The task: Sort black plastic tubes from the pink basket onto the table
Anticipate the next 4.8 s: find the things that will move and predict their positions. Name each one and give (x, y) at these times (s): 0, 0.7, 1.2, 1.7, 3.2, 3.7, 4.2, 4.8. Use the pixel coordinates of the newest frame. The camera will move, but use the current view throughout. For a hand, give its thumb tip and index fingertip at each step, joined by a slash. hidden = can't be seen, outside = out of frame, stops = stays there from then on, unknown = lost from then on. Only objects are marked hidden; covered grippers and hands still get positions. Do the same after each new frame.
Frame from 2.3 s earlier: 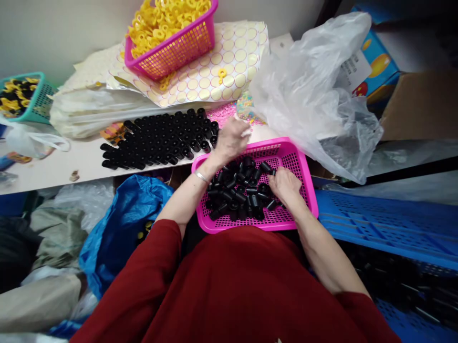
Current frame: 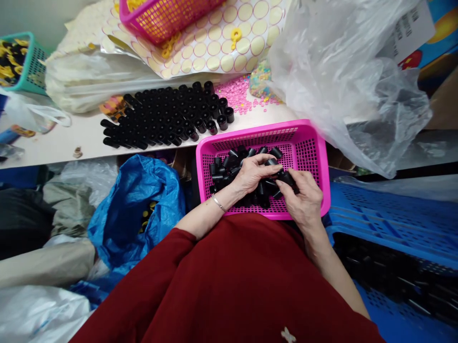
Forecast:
black plastic tube: (286, 178) (284, 180) (284, 181) (277, 178) hidden hidden hidden hidden
black plastic tube: hidden hidden hidden hidden hidden hidden (271, 175) (290, 175)
left hand: (283, 165)/(276, 159) (283, 166)/(272, 163) (284, 169)/(272, 165) (282, 170)/(276, 169) unknown
right hand: (279, 180)/(281, 169) (278, 181)/(278, 171) (277, 181)/(277, 172) (263, 181)/(273, 172) (273, 178)/(279, 176) (276, 174)/(279, 174) (269, 178)/(267, 173) (298, 174)/(290, 169)

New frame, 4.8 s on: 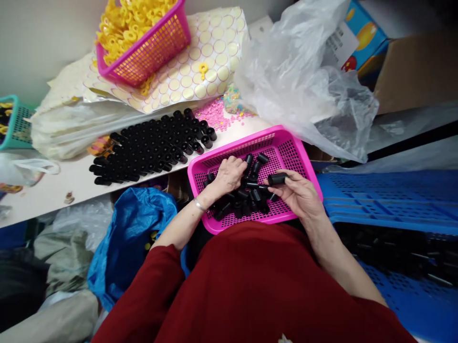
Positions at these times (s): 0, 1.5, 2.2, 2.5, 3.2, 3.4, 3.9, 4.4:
black plastic tube: (277, 178) (219, 138) stops
black plastic tube: hidden (210, 175) (212, 177) (222, 179) (236, 182) (237, 183) (242, 185) (241, 185)
left hand: (241, 175)/(246, 171) (209, 167)/(210, 169) (208, 169)/(210, 172) (217, 176)/(221, 176) (235, 176)/(234, 177) (236, 177)/(235, 177) (241, 179)/(241, 179) (240, 177)/(239, 178)
right hand: (283, 176)/(277, 173) (228, 142)/(227, 136) (256, 182)/(251, 180) (256, 183)/(256, 182) (257, 182)/(255, 171) (256, 184)/(255, 173) (250, 185)/(251, 171) (252, 191)/(252, 182)

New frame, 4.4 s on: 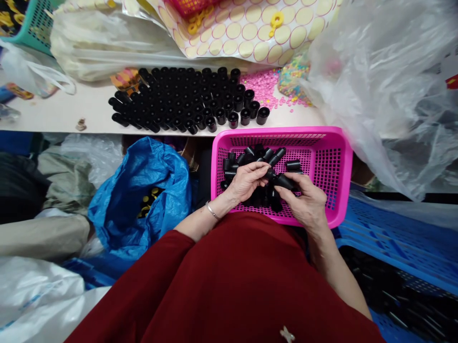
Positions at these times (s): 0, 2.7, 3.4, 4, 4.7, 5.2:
black plastic tube: hidden hidden (295, 178) (318, 184) (318, 189) (314, 187)
black plastic tube: hidden hidden hidden hidden (264, 164) (254, 161)
left hand: (272, 167)/(269, 167) (119, 100)/(124, 95) (246, 172)/(247, 176) (254, 172)/(258, 173) (271, 174)/(267, 163) (261, 160)/(261, 151)
right hand: (278, 185)/(281, 176) (252, 173)/(246, 165) (285, 183)/(291, 173) (306, 188)/(318, 176) (305, 191)/(318, 181) (302, 191)/(314, 180)

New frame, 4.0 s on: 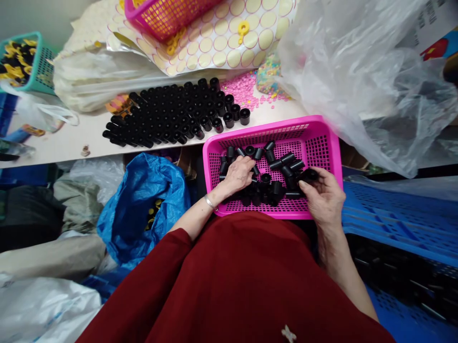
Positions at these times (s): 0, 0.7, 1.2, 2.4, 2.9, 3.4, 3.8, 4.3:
black plastic tube: (309, 175) (311, 180) (307, 179) (301, 182) (281, 187) (281, 186) (332, 181) hidden
black plastic tube: hidden (256, 163) (242, 161) (234, 166) (261, 182) (266, 183) (253, 176) hidden
left hand: (248, 172)/(252, 172) (264, 172)/(259, 162) (248, 160)/(248, 151) (241, 174)/(238, 167) (271, 196)/(269, 178) (275, 192)/(269, 180) (255, 175)/(254, 172) (265, 181)/(267, 176)
right hand: (297, 181)/(309, 167) (298, 184)/(310, 173) (295, 185)/(307, 172) (290, 189)/(300, 175) (274, 194)/(279, 181) (276, 193)/(280, 182) (320, 184)/(333, 170) (292, 197)/(291, 189)

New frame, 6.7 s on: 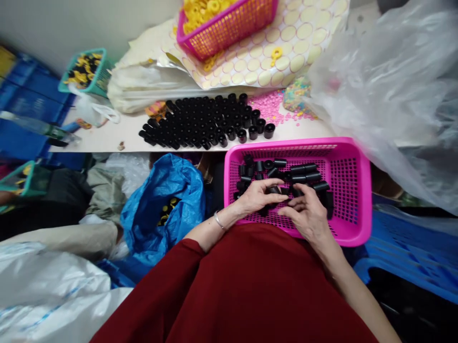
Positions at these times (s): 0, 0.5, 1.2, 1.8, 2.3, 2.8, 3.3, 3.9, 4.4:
black plastic tube: (274, 191) (155, 149) (145, 146) (150, 140) hidden hidden hidden hidden hidden
black plastic tube: hidden hidden hidden hidden (300, 200) (290, 206) (292, 203) (297, 200) (292, 204)
left hand: (288, 197)/(285, 185) (163, 146)/(151, 146) (148, 140)/(148, 152) (151, 136)/(153, 147) (221, 175)/(220, 175) (235, 196)/(239, 193) (279, 212)/(278, 197) (278, 194)/(278, 191) (277, 191)/(272, 191)
right hand: (275, 203)/(290, 184) (288, 204)/(293, 199) (289, 202)/(294, 198) (273, 204)/(270, 203) (290, 205)/(296, 196) (285, 211)/(294, 200) (294, 204)/(292, 198) (290, 204)/(300, 193) (282, 209)/(294, 198)

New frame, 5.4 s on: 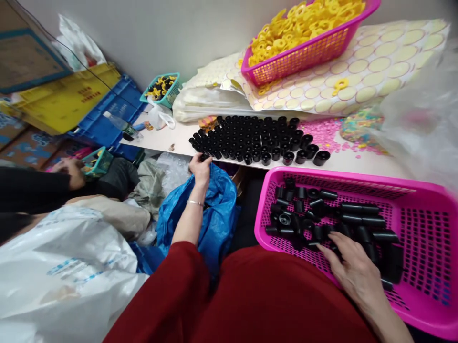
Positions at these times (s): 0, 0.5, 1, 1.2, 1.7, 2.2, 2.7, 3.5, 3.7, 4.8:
black plastic tube: hidden hidden (310, 235) (314, 239) (323, 241) (330, 240) (332, 247) hidden hidden hidden
black plastic tube: hidden hidden hidden hidden hidden (308, 227) (315, 228) (307, 228) (278, 195) hidden
right hand: (321, 246)/(322, 234) (322, 243)/(316, 239) (302, 239)/(301, 230) (309, 243)/(315, 233) (320, 246)/(330, 239) (312, 246)/(325, 231) (310, 244)/(316, 231) (306, 252)/(318, 228) (315, 241)/(320, 230) (324, 236)/(322, 235)

